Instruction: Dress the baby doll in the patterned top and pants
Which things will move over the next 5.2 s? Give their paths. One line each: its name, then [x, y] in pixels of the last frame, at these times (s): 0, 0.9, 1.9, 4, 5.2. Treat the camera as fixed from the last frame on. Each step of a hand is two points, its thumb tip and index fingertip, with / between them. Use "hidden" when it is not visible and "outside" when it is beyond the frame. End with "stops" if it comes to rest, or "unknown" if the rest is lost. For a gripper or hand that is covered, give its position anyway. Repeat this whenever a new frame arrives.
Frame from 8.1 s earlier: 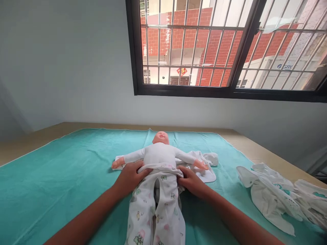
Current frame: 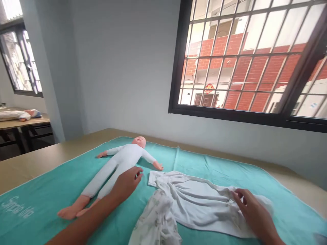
plain-looking white baby top: [204, 203] [221, 210] [175, 204] hidden hidden
left hand: [142, 173]/[144, 171] [212, 187]/[216, 184] [177, 204]/[171, 188] unknown
right hand: [231, 195]/[233, 196] [242, 211]/[235, 202] [220, 240]/[208, 220] outside/[213, 230] outside

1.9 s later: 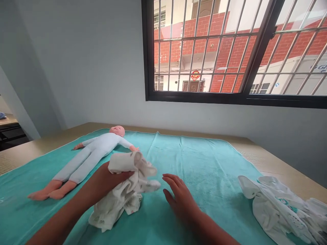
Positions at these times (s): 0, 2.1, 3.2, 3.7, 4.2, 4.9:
white top with teal print: [273, 210] [273, 210] [275, 207] [186, 158] [172, 179] [171, 186]
right hand: [168, 190]/[161, 179] [171, 199]/[164, 185] [267, 173]/[269, 183] [226, 134]/[219, 133] unknown

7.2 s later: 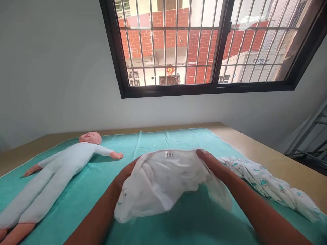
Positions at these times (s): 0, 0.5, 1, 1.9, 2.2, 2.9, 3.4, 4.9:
white top with teal print: [168, 180] [159, 184] [154, 186] [158, 175] [159, 174] [155, 169] [159, 173] [162, 179]
left hand: [145, 170]/[151, 162] [136, 161]/[137, 161] [135, 163]/[132, 169] [151, 172]/[157, 166] [164, 214]/[169, 187] [149, 185]/[154, 183] [157, 197]/[153, 202] [156, 196]/[160, 186]
right hand: [196, 153]/[193, 160] [177, 153]/[177, 152] [178, 163]/[177, 164] [183, 152]/[183, 151] [191, 149]/[191, 149] [186, 180]/[179, 178] [193, 174]/[192, 180] [157, 159]/[159, 157]

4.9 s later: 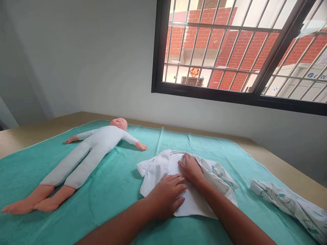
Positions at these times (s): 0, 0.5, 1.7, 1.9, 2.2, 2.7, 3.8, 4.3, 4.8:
left hand: [185, 201]/[188, 191] [182, 194]/[182, 182] [176, 183]/[177, 176] [178, 192]/[178, 176] [178, 211]/[179, 178] [172, 207]/[177, 176] [169, 204]/[167, 204] [172, 195]/[165, 203] [171, 180]/[171, 183]
right hand: [181, 161]/[182, 158] [182, 161]/[182, 156] [178, 181]/[176, 168] [184, 194]/[180, 176] [186, 197]/[181, 178] [188, 204]/[178, 197] [185, 217]/[186, 217] [187, 212]/[187, 218] [224, 197]/[231, 199]

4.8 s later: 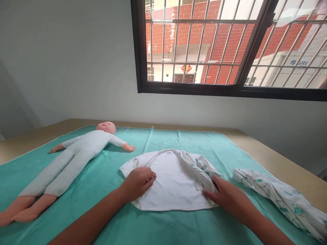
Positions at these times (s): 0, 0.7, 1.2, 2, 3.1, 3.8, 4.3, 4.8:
white top with teal print: [170, 180] [166, 180] [166, 180] [164, 183] [166, 182] [166, 182] [166, 181] [163, 180]
left hand: [154, 179]/[155, 181] [187, 155]/[182, 155] [184, 159]/[180, 153] [180, 162]/[181, 157] [183, 161]/[183, 155] [180, 156]/[178, 158] [180, 158]/[178, 158] [192, 167]/[194, 160]
right hand: [206, 189]/[214, 190] [198, 208]/[192, 204] [222, 171]/[217, 167] [208, 169]/[208, 160] [202, 162]/[204, 155] [187, 176]/[183, 164] [194, 205]/[191, 207] [196, 195]/[197, 199]

